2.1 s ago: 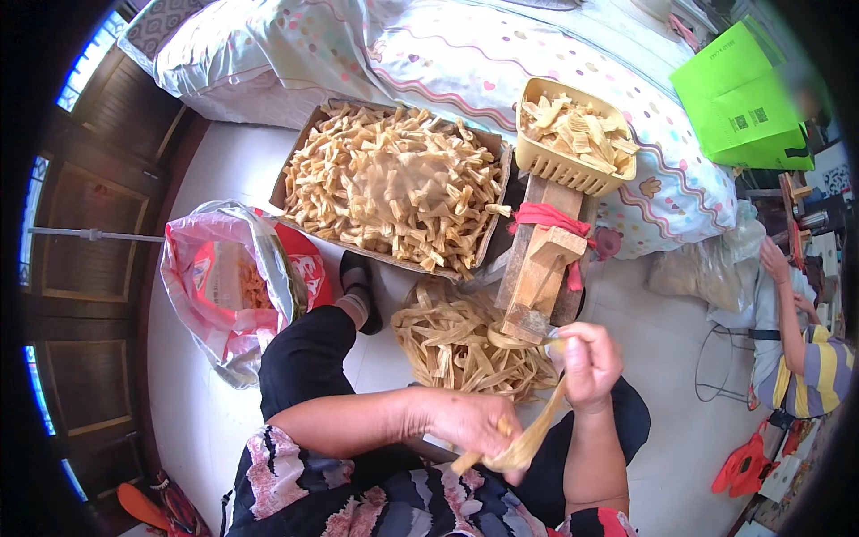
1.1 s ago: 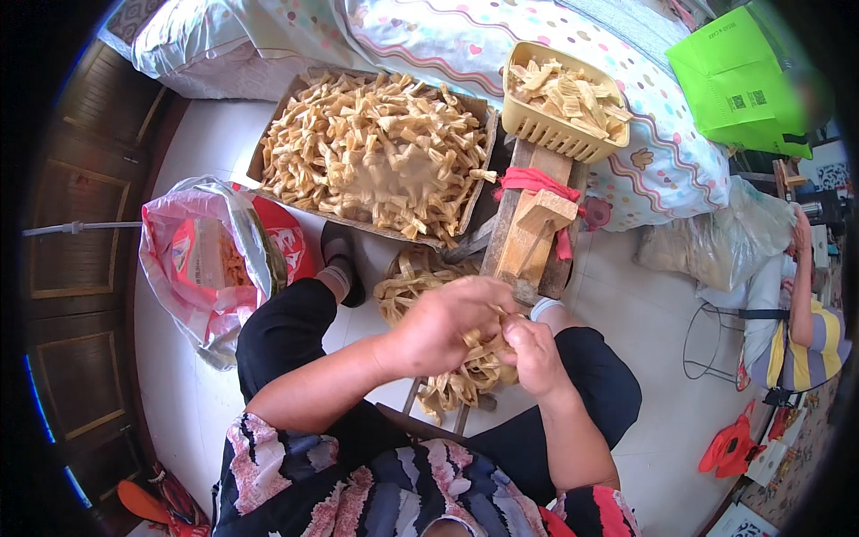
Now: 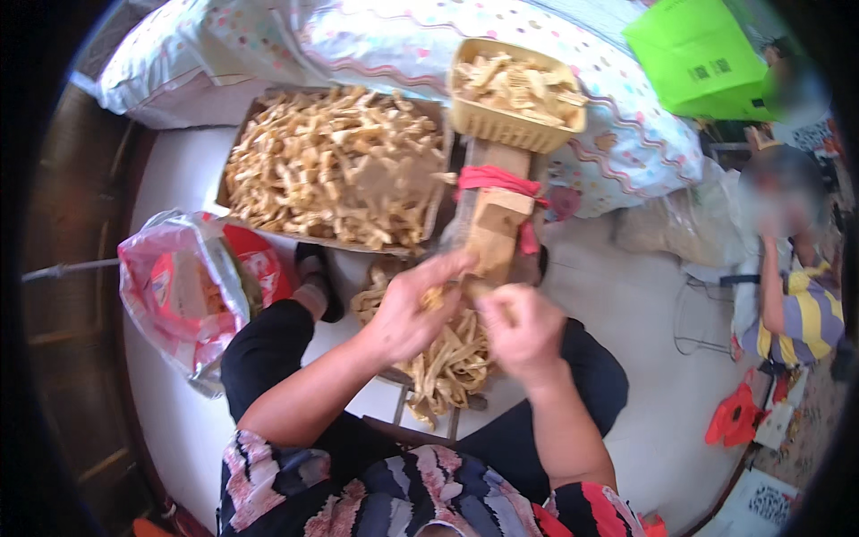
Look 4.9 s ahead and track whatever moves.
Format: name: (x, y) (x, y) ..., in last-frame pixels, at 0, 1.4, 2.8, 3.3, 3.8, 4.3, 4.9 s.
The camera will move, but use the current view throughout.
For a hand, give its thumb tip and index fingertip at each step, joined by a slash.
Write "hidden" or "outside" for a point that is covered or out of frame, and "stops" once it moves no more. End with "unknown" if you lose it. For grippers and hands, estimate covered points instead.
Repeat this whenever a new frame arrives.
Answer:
long yellow tofu skin strip: (483, 291) (462, 359) (484, 394) (456, 334) (466, 341) (455, 330) (505, 269)
handful of tofu skin knots: (432, 297) (388, 305) (440, 416) (438, 364) (424, 340) (420, 312) (424, 256)
left hand: (457, 289)/(469, 267) (434, 300)/(435, 304) (485, 401)/(479, 414) (455, 347)/(463, 311) (452, 328)/(454, 324) (459, 334)/(451, 326) (449, 253)/(451, 233)
right hand: (479, 301)/(496, 297) (468, 340)/(457, 382) (490, 320)/(487, 315) (473, 319)/(457, 317) (473, 319)/(459, 349) (467, 331)/(457, 350) (506, 273)/(528, 275)

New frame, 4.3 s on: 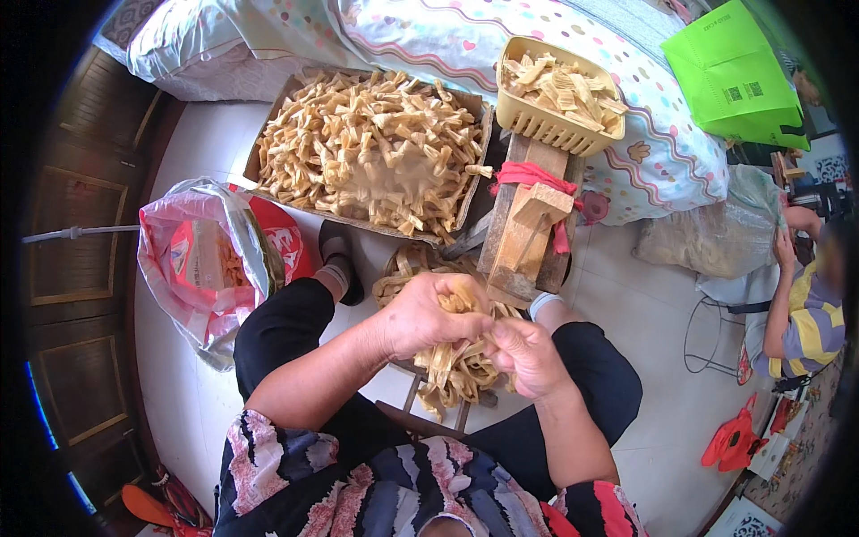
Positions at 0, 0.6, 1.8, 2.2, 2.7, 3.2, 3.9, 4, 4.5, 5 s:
long yellow tofu skin strip: (486, 322) (538, 268) (487, 332) (489, 334) (474, 303) (527, 263) (625, 351) (607, 361) (492, 326) (503, 344)
handful of tofu skin knots: (454, 301) (461, 247) hidden (450, 324) (445, 297) (475, 243) (189, 260) hidden hidden hidden
left hand: (491, 327)/(483, 318) (487, 246)/(490, 227) (475, 345)/(487, 325) (485, 323)/(479, 325) (487, 325)/(481, 313) (501, 252)/(498, 249) (205, 247)/(209, 255) (214, 253)/(215, 258) (500, 306)/(510, 312) (480, 355)/(495, 336)
right hand: (498, 325)/(484, 342) (538, 272)/(559, 276) (498, 322)/(498, 328) (503, 312)/(480, 340) (494, 326)/(486, 347) (542, 261)/(555, 264) (741, 515)/(757, 496) (691, 432)/(695, 419) (472, 331)/(491, 327) (502, 318)/(485, 327)

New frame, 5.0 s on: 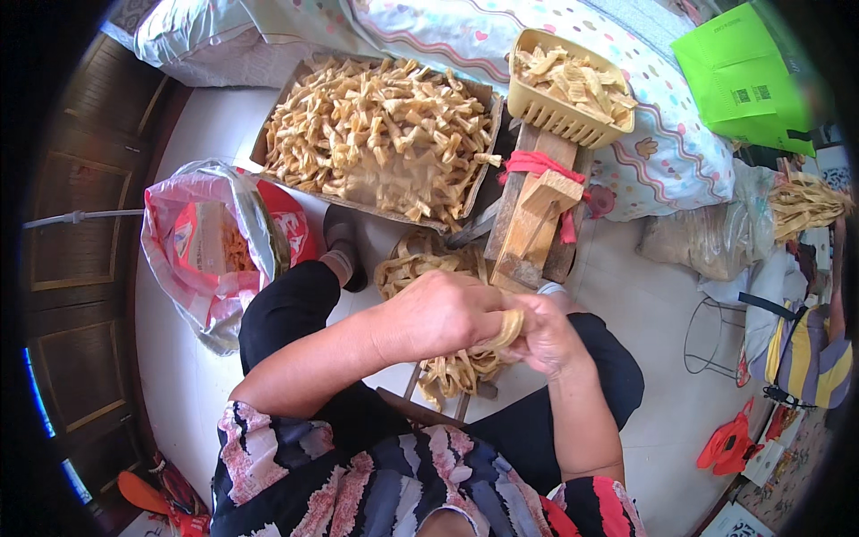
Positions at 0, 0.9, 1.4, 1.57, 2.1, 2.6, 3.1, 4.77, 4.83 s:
long yellow tofu skin strip: (509, 329) (504, 322) (486, 284) (510, 308) (547, 261) (504, 368) (491, 297) (537, 258) (520, 270)
handful of tofu skin knots: hidden hidden hidden (466, 272) (455, 226) (478, 361) (474, 316) (472, 249) (476, 263)
left hand: (486, 340)/(501, 321) (497, 308)/(499, 304) (506, 315)/(502, 302) (497, 293)/(487, 288) (483, 227)/(474, 228) (506, 414)/(502, 403) (494, 314)/(507, 280) (487, 248)/(498, 223) (489, 265)/(504, 243)
right hand: (509, 303)/(491, 312) (511, 295)/(495, 310) (506, 308)/(497, 333) (525, 302)/(519, 319) (542, 264)/(556, 267) (530, 299)/(533, 306) (514, 294)/(502, 294) (548, 264)/(557, 256) (533, 276)/(540, 262)

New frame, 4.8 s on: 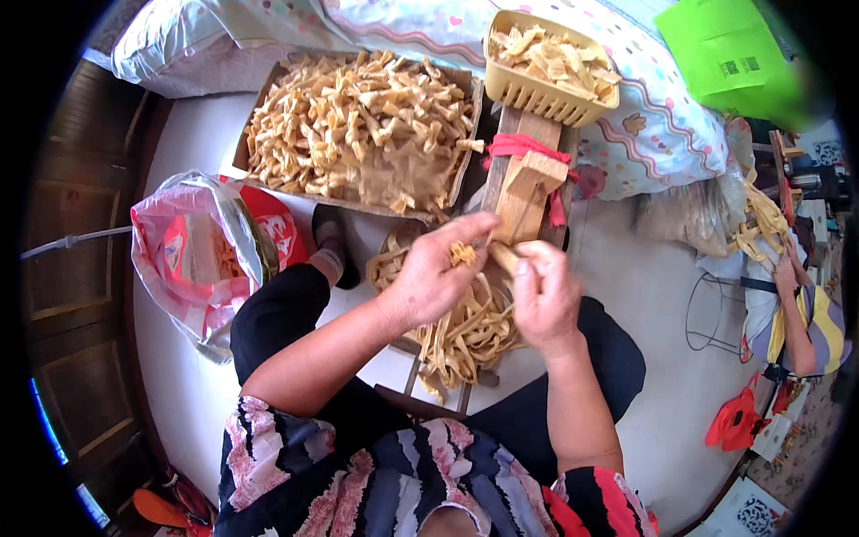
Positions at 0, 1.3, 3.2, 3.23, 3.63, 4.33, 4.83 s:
long yellow tofu skin strip: (507, 258) (488, 299) (511, 284) (502, 281) (474, 309) (482, 328) (485, 292)
handful of tofu skin knots: (462, 254) hidden (423, 256) (423, 261) (434, 294) (457, 354) (467, 314)
left hand: (476, 255)/(490, 231) (471, 316)/(483, 300) (477, 271)/(487, 271) (476, 274)/(485, 271) (489, 333)/(481, 337) (462, 337)/(475, 316) (474, 318)/(483, 292)
right hand: (521, 264)/(527, 248) (484, 300)/(483, 308) (513, 281)/(528, 282) (504, 284)/(520, 283) (478, 312)/(489, 309) (467, 326)/(455, 328) (484, 305)/(490, 308)

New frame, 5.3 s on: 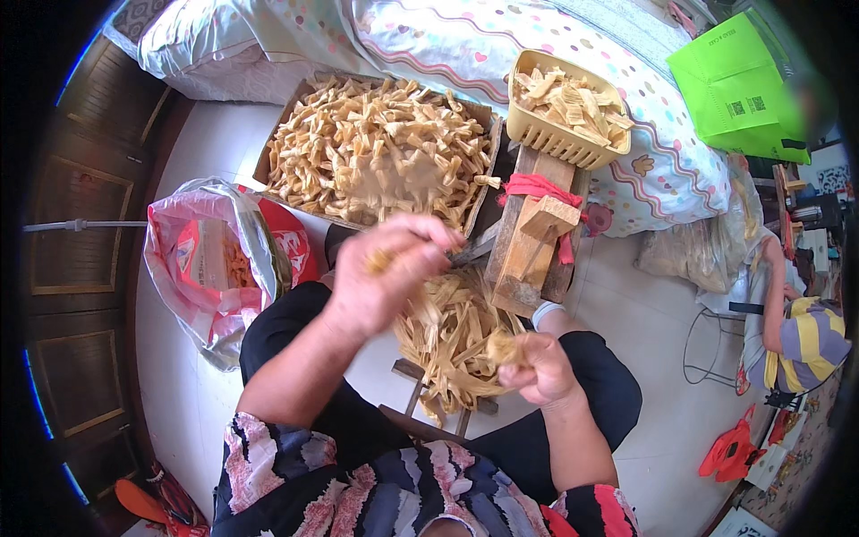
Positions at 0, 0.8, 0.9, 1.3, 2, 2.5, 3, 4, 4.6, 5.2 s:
long yellow tofu skin strip: (503, 349) (527, 291) (533, 274) (522, 292) (502, 343) (493, 325) (495, 347) (529, 272) (512, 307) (450, 347)
handful of tofu skin knots: (380, 262) (475, 269) (487, 258) (463, 269) hidden hidden (437, 314) (486, 257) (219, 211) hidden
left hand: (441, 261)/(447, 268) (511, 280)/(507, 273) (515, 269)/(512, 262) (494, 281)/(501, 273) (475, 367)/(523, 337) (476, 342)/(488, 319) (478, 326)/(482, 324) (510, 265)/(506, 262) (239, 193)/(244, 199) (426, 280)/(434, 263)
right hand: (530, 330)/(507, 364) (538, 296)/(549, 299) (541, 279)/(556, 281) (519, 300)/(537, 302) (496, 335)/(491, 345) (503, 323)/(499, 324) (512, 325)/(490, 354) (543, 271)/(557, 274) (509, 307)/(525, 311) (452, 347)/(465, 348)

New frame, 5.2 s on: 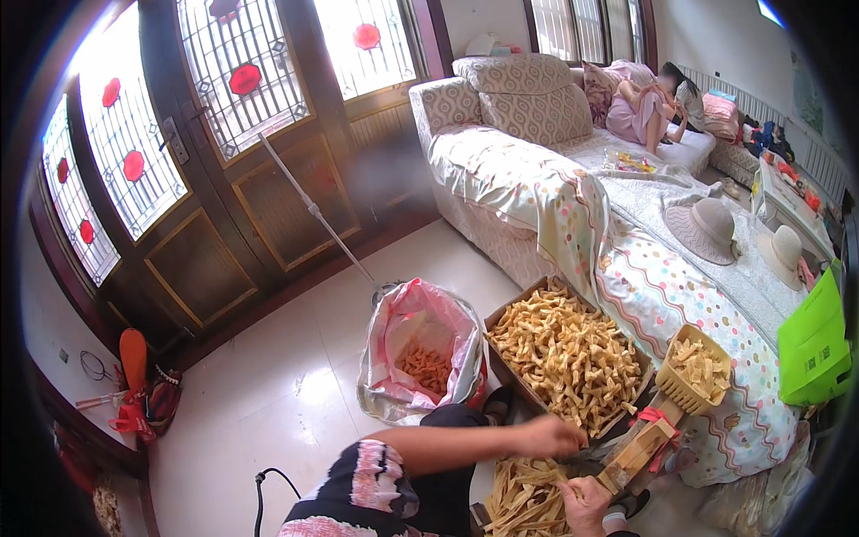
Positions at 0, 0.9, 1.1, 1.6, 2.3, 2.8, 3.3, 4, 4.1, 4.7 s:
long yellow tofu skin strip: (564, 483) (591, 500) (591, 496) (587, 489) (590, 485) (640, 486) (605, 498) (593, 510) (596, 502) (586, 490)
left hand: (568, 444)/(576, 438) (582, 500)/(599, 491) (591, 494)/(610, 483) (578, 492)/(586, 488) (592, 485)/(600, 476) (591, 518)/(600, 506) (595, 514)/(597, 510) (582, 519)/(587, 511) (579, 503)/(586, 497) (578, 493)/(590, 487)
right hand: (564, 485)/(573, 487) (592, 495)/(585, 497) (599, 484)/(592, 477) (585, 489)/(587, 494) (602, 483)/(579, 508) (644, 484)/(620, 485) (602, 493)/(619, 482) (606, 496)/(600, 501) (590, 501)/(581, 502) (589, 490)/(589, 491)

